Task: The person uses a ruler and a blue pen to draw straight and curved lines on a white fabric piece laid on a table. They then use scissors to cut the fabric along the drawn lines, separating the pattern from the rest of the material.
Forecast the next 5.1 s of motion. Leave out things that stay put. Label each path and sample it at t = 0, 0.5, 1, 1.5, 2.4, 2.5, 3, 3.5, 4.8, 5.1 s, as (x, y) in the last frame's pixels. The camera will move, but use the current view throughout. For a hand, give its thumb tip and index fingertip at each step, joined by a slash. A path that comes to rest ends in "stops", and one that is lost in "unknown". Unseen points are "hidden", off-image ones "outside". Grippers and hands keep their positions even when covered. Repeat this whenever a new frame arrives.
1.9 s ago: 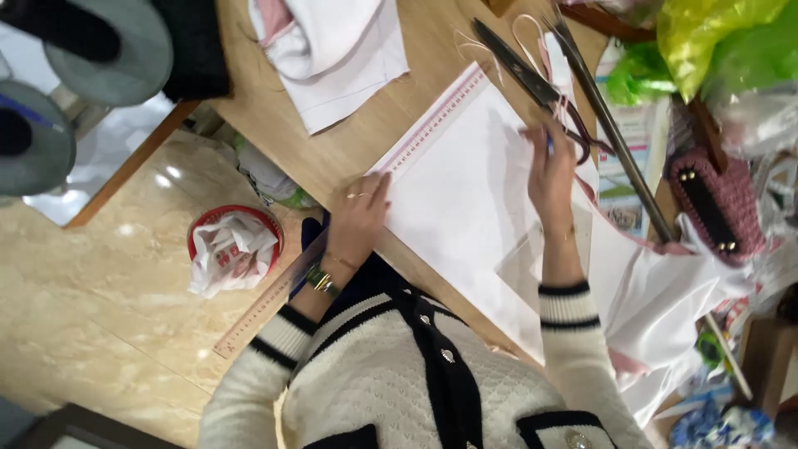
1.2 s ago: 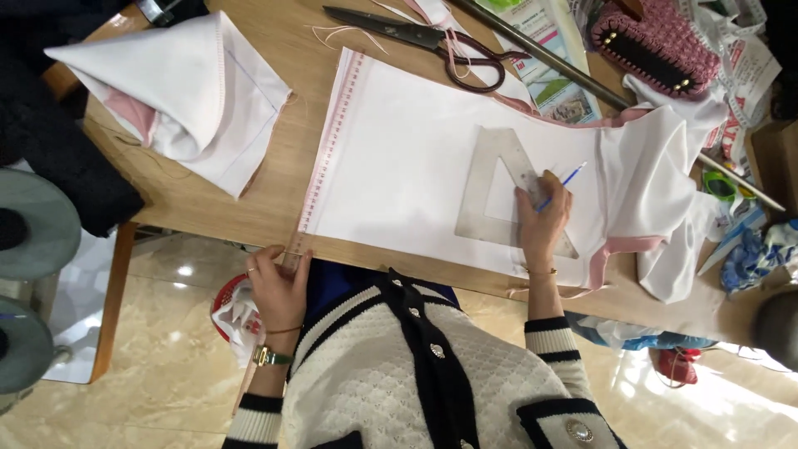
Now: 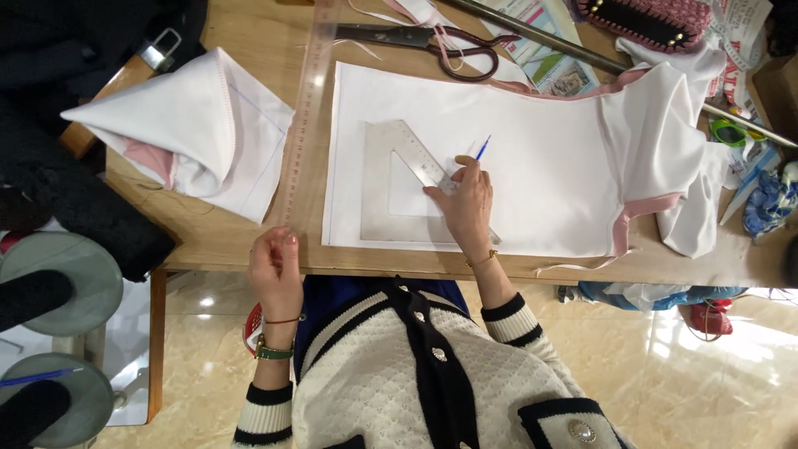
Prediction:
long clear ruler with pink markings: (299, 137) (259, 111) (91, 121) (323, 145) (410, 207) (409, 208) (411, 214) (410, 219) (423, 220) (437, 221)
clear triangular set square: (414, 193) (432, 158) (499, 38) (502, 53) stops
blue pen: (478, 157) (507, 124) outside (522, 153) (507, 184) (510, 189) (531, 198) (524, 200) (539, 204) (485, 243)
small folded white fabric piece with pink lining: (193, 135) (193, 135) (193, 135) (193, 135) (193, 135) (193, 135) (195, 125) (171, 117) stops
left hand: (294, 237)/(286, 232) (280, 232)/(278, 233) (181, 207)/(186, 212) (403, 160)/(394, 160) (271, 203)/(258, 198) (268, 204)/(232, 196) (279, 198)/(250, 198) (242, 169)/(201, 153) (297, 210)/(266, 201) (298, 213)/(279, 204)
right hand: (428, 193)/(458, 161) (454, 147)/(491, 115) outside (496, 170)/(483, 148) (495, 189)/(485, 178) (496, 192)/(487, 181) (514, 199)/(508, 189) (505, 201)/(501, 193) (525, 205)/(519, 194) (517, 243)/(469, 236)

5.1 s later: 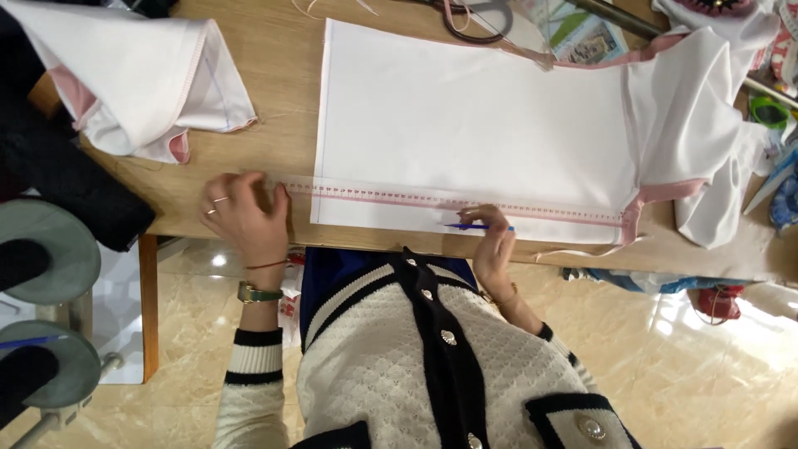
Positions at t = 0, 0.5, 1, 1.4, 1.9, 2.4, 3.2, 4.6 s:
long clear ruler with pink markings: (426, 201) (440, 197) (444, 197) (448, 196) (450, 198) (448, 197) (448, 196) (456, 199)
blue pen: (476, 227) (487, 212) (486, 216) (498, 218) (482, 219) (449, 216) (441, 214) (543, 225)
left hand: (281, 186)/(258, 177) (403, 223)/(412, 207) (415, 227)/(422, 201) (413, 228)/(421, 200) (414, 229)/(421, 201) (411, 228)/(410, 202) (407, 228)/(408, 202) (414, 226)/(410, 203)
right hand: (510, 230)/(460, 218) (474, 203)/(470, 208) (479, 204)/(475, 212) (490, 207)/(486, 214) (469, 208)/(468, 215) (435, 206)/(437, 211) (425, 205)/(431, 209) (539, 211)/(525, 218)

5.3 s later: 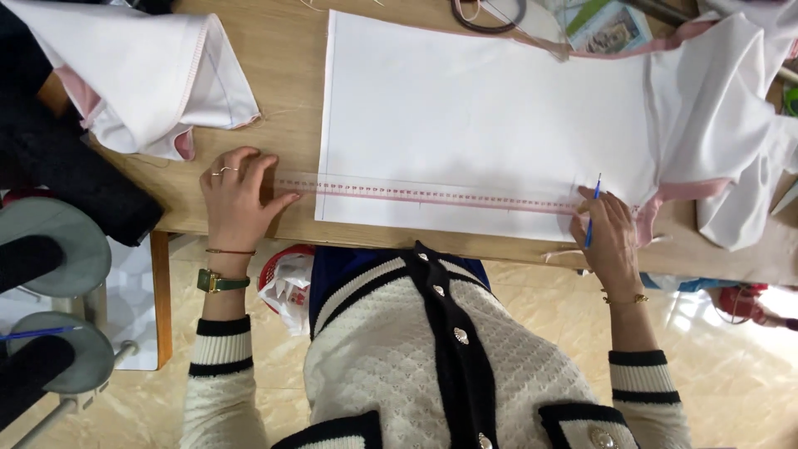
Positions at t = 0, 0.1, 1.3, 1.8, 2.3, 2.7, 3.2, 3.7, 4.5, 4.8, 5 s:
long clear ruler with pink markings: (430, 196) (432, 195) (468, 67) (463, 62) (475, 61) (466, 62) stops
blue pen: (592, 212) (588, 203) (632, 83) (642, 66) (536, 65) (512, 71) (469, 68) (473, 73) (558, 86) (572, 85) (568, 86)
left hand: (297, 193)/(274, 164) (295, 195)/(269, 171) (314, 26)/(283, 19) (314, 22)/(286, 14) (310, 26)/(285, 18) (367, 58)/(379, 47) (412, 87)/(428, 62) (412, 92)/(429, 64) (466, 104)/(493, 79) (471, 107)/(498, 80) (470, 108)/(500, 81)
right hand: (575, 216)/(580, 211) (574, 212)/(579, 204) (600, 98)/(620, 83) (612, 75)/(627, 55) (546, 50)/(514, 65) (519, 54)/(502, 79) (470, 53)/(454, 67) (477, 54)/(455, 68) (567, 69)/(538, 83) (582, 68)/(552, 82) (580, 69)/(552, 85)

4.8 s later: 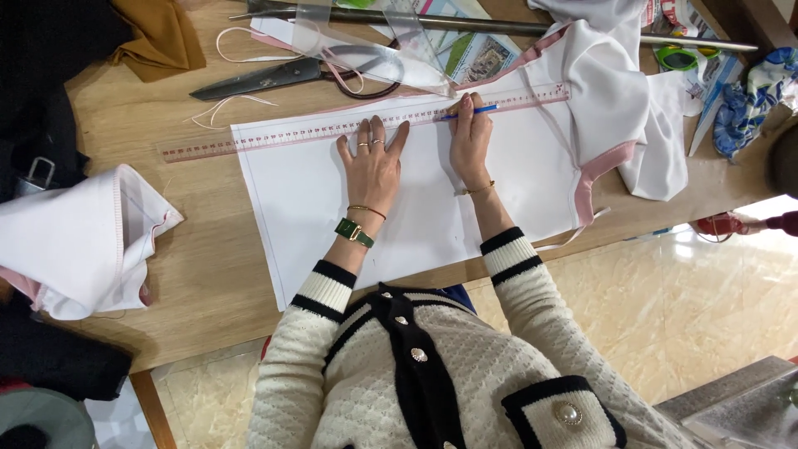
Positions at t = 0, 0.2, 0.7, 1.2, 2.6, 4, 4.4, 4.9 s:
long clear ruler with pink markings: (368, 123) (369, 124) (371, 122) (372, 122) (514, 228) (454, 256) stops
blue pen: (468, 112) (465, 114) (467, 114) (524, 162) (530, 322) (498, 200) (465, 112) (475, 175)
left hand: (391, 154)/(405, 125) (391, 155)/(406, 125) (395, 155)/(407, 126) (394, 149)/(405, 124) (505, 189)/(502, 173) (441, 182)/(426, 110) stops
right hand: (469, 97)/(451, 114) (468, 98)/(452, 116) (466, 97)/(453, 112) (536, 147)/(510, 161) (524, 296)/(528, 313) (503, 194)/(486, 187) (464, 103)/(452, 99) (463, 163)/(450, 160)

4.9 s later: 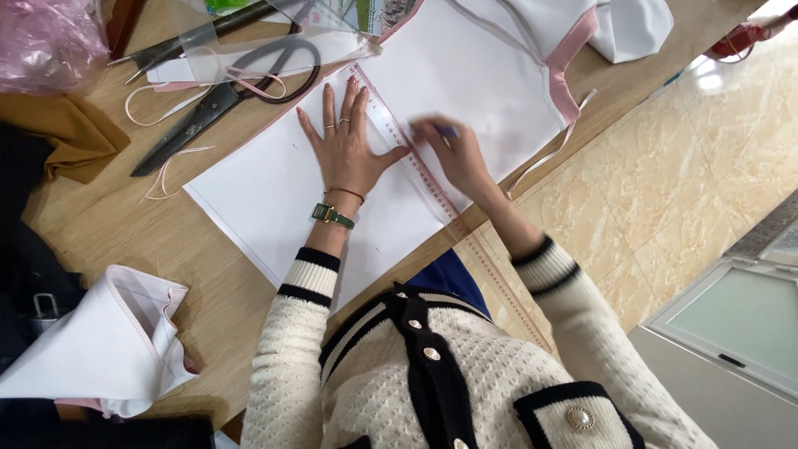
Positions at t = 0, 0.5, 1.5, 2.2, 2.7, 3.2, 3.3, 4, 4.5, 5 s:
long clear ruler with pink markings: (451, 215) (453, 221) (331, 298) (393, 271) (395, 274) (394, 277) (393, 277) (278, 266) (461, 215) (477, 230)
blue pen: (440, 130) (513, 264) (435, 179) (313, 129) (308, 132) (337, 158) (375, 211) (529, 138) (532, 236) (538, 264)
left hand: (412, 144)/(364, 86) (409, 148)/(362, 85) (321, 297)/(287, 275) (402, 285)/(378, 273) (401, 287)/(375, 274) (400, 288)/(376, 277) (401, 291)/(377, 276) (194, 305)/(211, 285) (450, 216)/(443, 213) (428, 161)/(407, 120)
right hand: (423, 123)/(410, 125) (494, 262)/(497, 269) (442, 171)/(424, 181) (317, 124)/(300, 128) (306, 128)/(292, 134) (326, 165)/(320, 168) (364, 218)/(366, 219) (537, 146)/(507, 152) (495, 243)/(510, 252) (509, 271)/(523, 280)

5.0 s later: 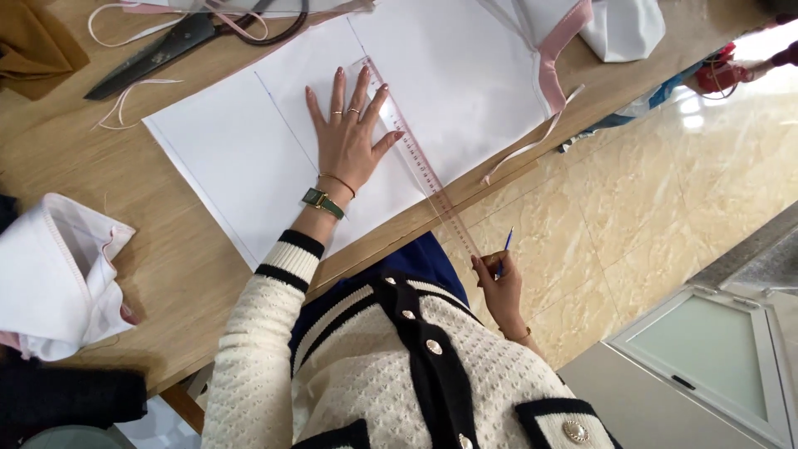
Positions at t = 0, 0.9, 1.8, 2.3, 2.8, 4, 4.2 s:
long clear ruler with pink markings: (446, 212) (440, 206) (430, 195) stops
blue pen: (504, 254) (505, 157) (371, 30) (371, 26) (373, 20) (463, 150) (449, 150)
left hand: (403, 132)/(386, 86) (395, 127)/(375, 76) (391, 128)/(370, 79) (388, 122)/(367, 73) stops
right hand: (474, 260)/(487, 270) (532, 157)/(506, 156) (368, 20)/(363, 37) (370, 15)/(364, 33) (373, 10)/(363, 23) (456, 146)/(447, 140) (435, 248)/(461, 210)

